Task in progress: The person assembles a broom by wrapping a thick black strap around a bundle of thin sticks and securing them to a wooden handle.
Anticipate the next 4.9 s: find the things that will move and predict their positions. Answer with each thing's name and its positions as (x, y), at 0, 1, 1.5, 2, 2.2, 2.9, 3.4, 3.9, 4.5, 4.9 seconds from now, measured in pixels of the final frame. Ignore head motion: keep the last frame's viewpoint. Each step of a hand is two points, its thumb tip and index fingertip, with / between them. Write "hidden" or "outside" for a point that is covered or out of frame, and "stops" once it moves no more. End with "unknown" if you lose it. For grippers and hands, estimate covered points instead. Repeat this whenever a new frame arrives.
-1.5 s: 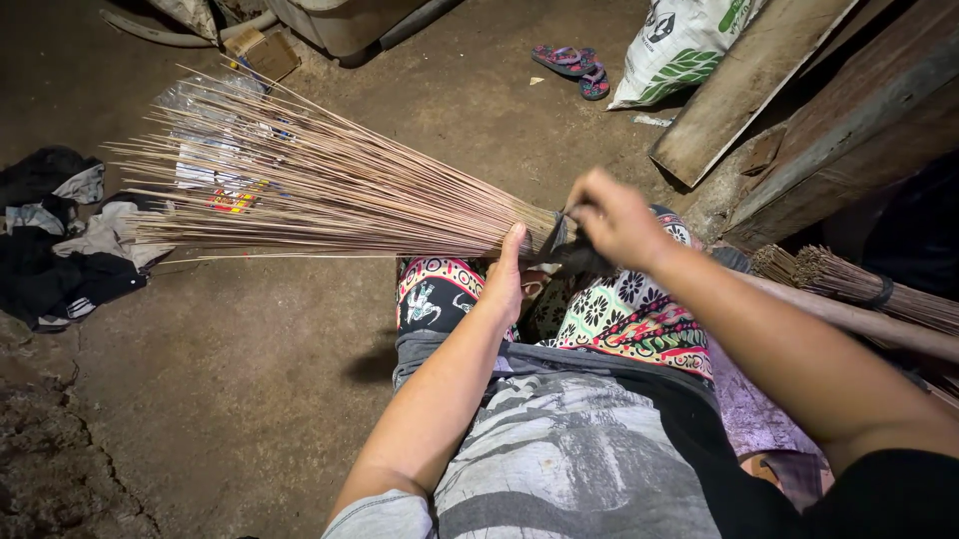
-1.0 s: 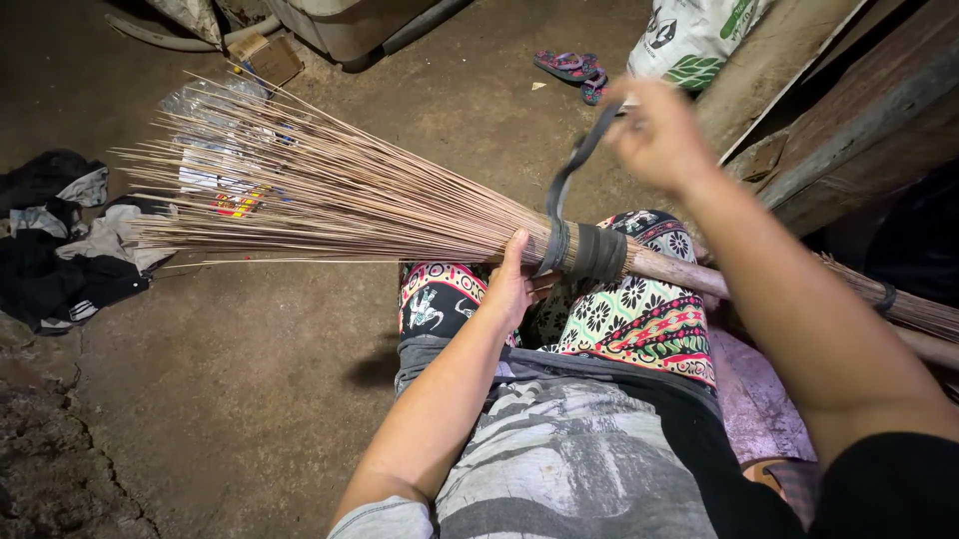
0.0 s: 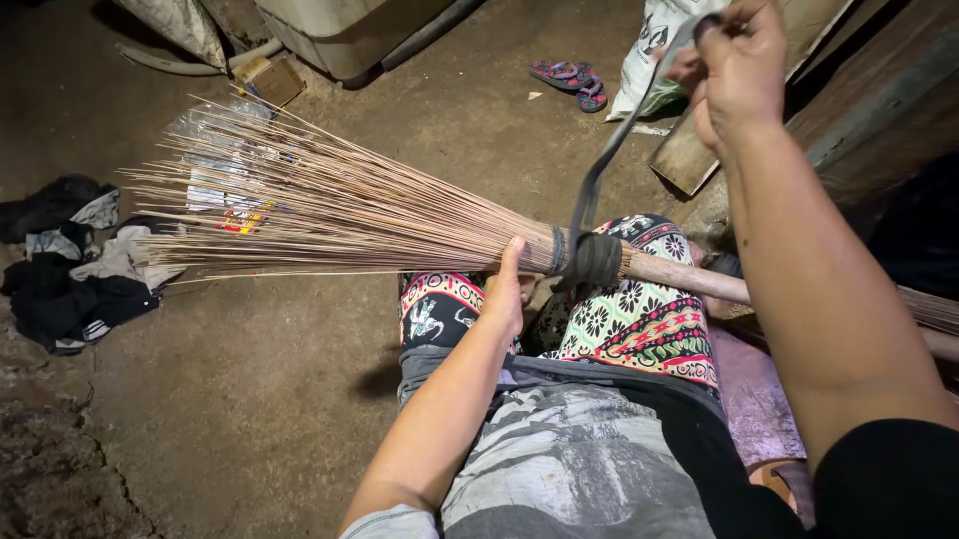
black rubber strap: (587, 210) (580, 237) (578, 256) (564, 258) (564, 259) (576, 241) (582, 227) (571, 255) (582, 233) (568, 256)
right hand: (693, 30)/(711, 11) (608, 187)/(600, 177) (603, 212)/(586, 170) (586, 280)/(577, 251) (592, 286)/(577, 258) (583, 178)/(593, 168) (655, 65)/(663, 43) (581, 250)/(575, 221) (668, 68)/(671, 54) (580, 271)/(570, 237)

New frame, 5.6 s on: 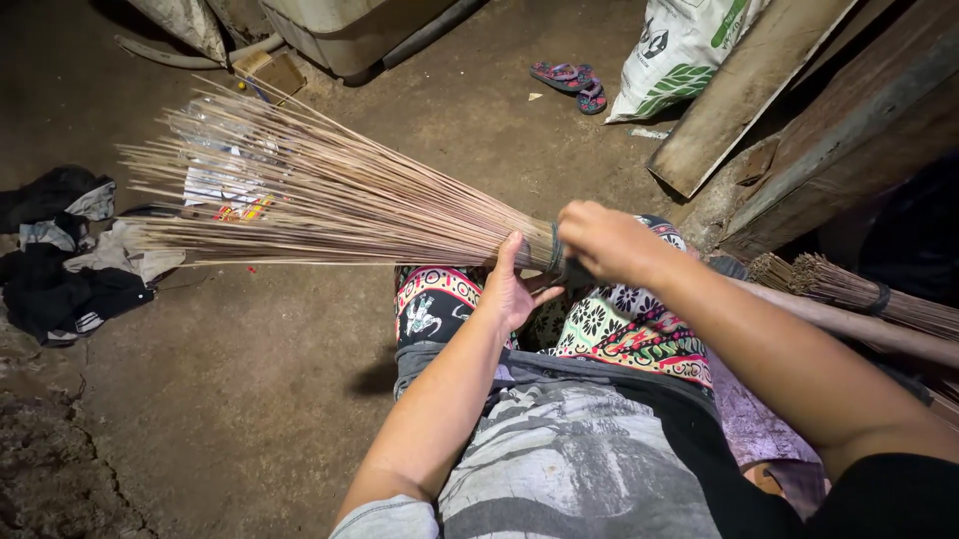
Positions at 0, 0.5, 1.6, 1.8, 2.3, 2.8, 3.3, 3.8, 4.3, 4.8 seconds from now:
black rubber strap: (568, 260) (565, 253) (578, 244) (591, 244) (573, 259) (589, 237) (590, 253) (575, 266) (588, 258) (584, 261)
left hand: (515, 235)/(539, 242) (517, 233)/(543, 247) (516, 233)/(537, 245) (515, 234)/(532, 247) (516, 234)/(537, 242) (513, 234)/(526, 244) (514, 235)/(537, 251) (513, 235)/(532, 237) (534, 253)/(544, 269) (560, 276)/(557, 284)
right hand: (573, 254)/(567, 237) (572, 276)/(570, 257) (603, 180)/(604, 168) (665, 72)/(682, 66) (597, 278)/(577, 249) (607, 151)/(617, 139) (611, 171)/(607, 143) (578, 276)/(569, 248) (610, 183)/(617, 180) (595, 198)/(600, 186)

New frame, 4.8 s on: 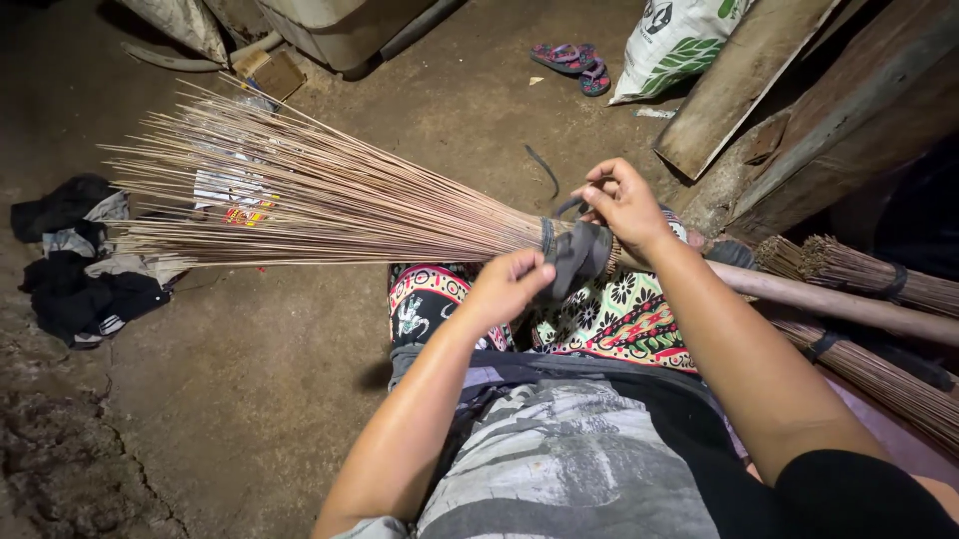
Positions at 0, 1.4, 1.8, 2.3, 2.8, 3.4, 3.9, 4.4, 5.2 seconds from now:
black rubber strap: (577, 255) (557, 252) (555, 253) (555, 252) (553, 252) (546, 254) (550, 253) (537, 238) (561, 252)
left hand: (552, 271)/(549, 279) (520, 274)/(521, 272) (531, 240)/(527, 235) (512, 241)/(508, 230) (532, 249)/(511, 224) (446, 180)/(447, 177) (511, 260)/(498, 249) (496, 108)/(476, 74) (552, 307)/(542, 275)
right hand: (586, 190)/(591, 177) (580, 217)/(570, 210) (579, 216)/(569, 211) (578, 213)/(568, 212) (577, 217)/(568, 220) (577, 219)/(567, 221) (576, 215)/(568, 219) (585, 240)/(560, 218) (572, 215)/(569, 209)

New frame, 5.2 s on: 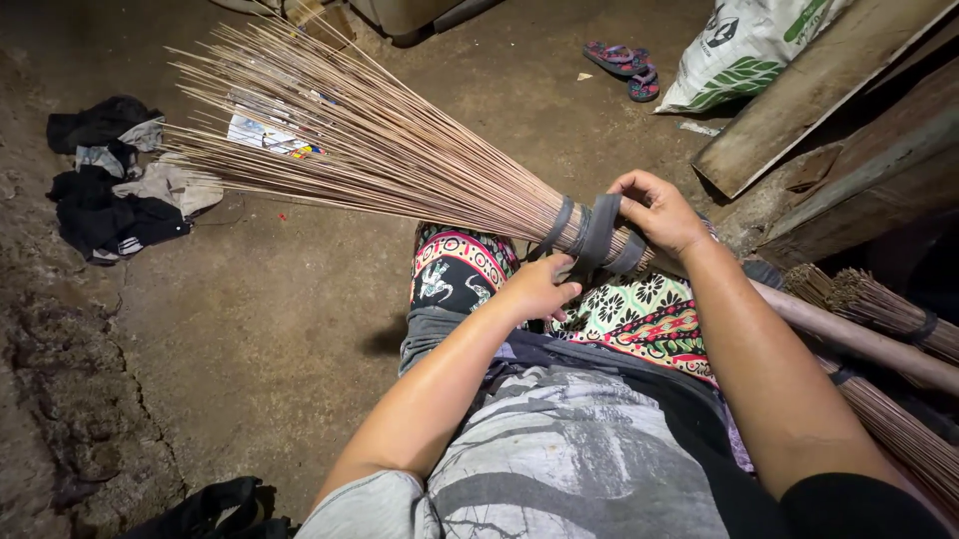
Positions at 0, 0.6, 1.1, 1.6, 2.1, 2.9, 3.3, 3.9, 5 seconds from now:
black rubber strap: (595, 237) (592, 222) (616, 219) (600, 238) (605, 232) (596, 238) (604, 235) stops
left hand: (577, 290)/(570, 257) (596, 255)/(603, 254) (600, 206)/(614, 192) (561, 278)/(559, 281) (589, 91)/(582, 33) (560, 271)/(555, 260) (527, 175)/(528, 188) (512, 186)/(512, 202) (530, 174)/(529, 164)
right hand: (614, 201)/(611, 195) (630, 189)/(619, 175) (606, 218)/(601, 206) (611, 207)/(602, 206) (614, 207)/(605, 202) (613, 208)/(603, 206) stops

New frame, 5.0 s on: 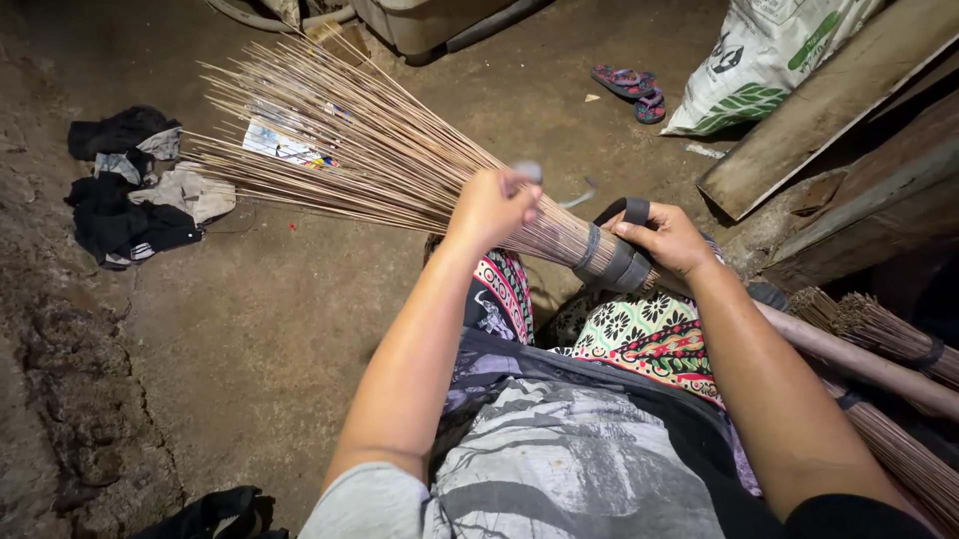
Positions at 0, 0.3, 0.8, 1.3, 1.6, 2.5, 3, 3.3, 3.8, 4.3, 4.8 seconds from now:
black rubber strap: (614, 255) (618, 254) (616, 252) (590, 261) (585, 261) (548, 264) (522, 233) (530, 238) (548, 208) (540, 238) (544, 249)
left hand: (539, 193)/(538, 184) (577, 292)/(572, 280) (575, 270)/(572, 277) (535, 178)/(526, 154) (543, 264)/(543, 262) (510, 163)/(495, 82) (506, 245)/(518, 216) (515, 244)/(524, 228) (549, 86)/(540, 81) (521, 184)/(519, 166) (534, 283)/(531, 276)
right hand: (619, 230)/(608, 229) (627, 212)/(612, 219) (632, 206)/(613, 204) (618, 224)/(610, 223) (617, 228)/(609, 227) (617, 229)/(610, 227) (615, 233)/(609, 232) stops

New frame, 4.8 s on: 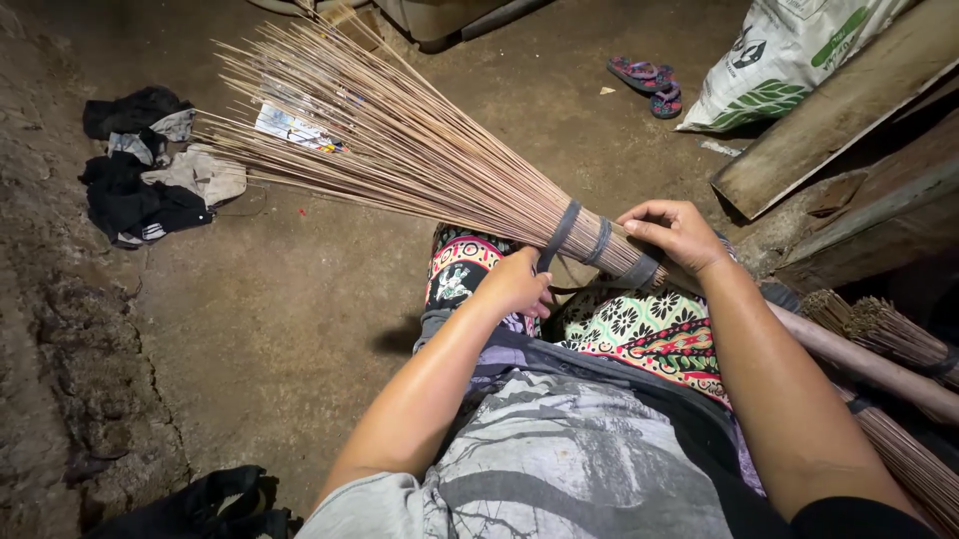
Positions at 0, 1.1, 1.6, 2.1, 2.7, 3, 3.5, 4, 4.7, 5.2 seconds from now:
black rubber strap: (559, 240) (557, 227) (571, 229) (567, 259) (638, 269) (637, 258) (605, 231) (608, 236) (607, 239) (579, 240)
left hand: (548, 273)/(545, 266) (547, 264)/(544, 271) (586, 171)/(587, 186) (563, 205)/(570, 202) (614, 269)/(611, 261) (622, 294)/(625, 288) (606, 250)/(616, 231) (601, 263)/(608, 256) (597, 267)/(602, 262) (594, 206)/(594, 184)
right hand: (628, 228)/(621, 225) (632, 223)/(624, 222) (632, 225)/(624, 222) (631, 225)/(624, 222) (648, 238)/(629, 222) (670, 252)/(635, 219) (645, 242)/(631, 216) (658, 261)/(629, 216) (640, 278)/(633, 224) (609, 282)/(615, 221)

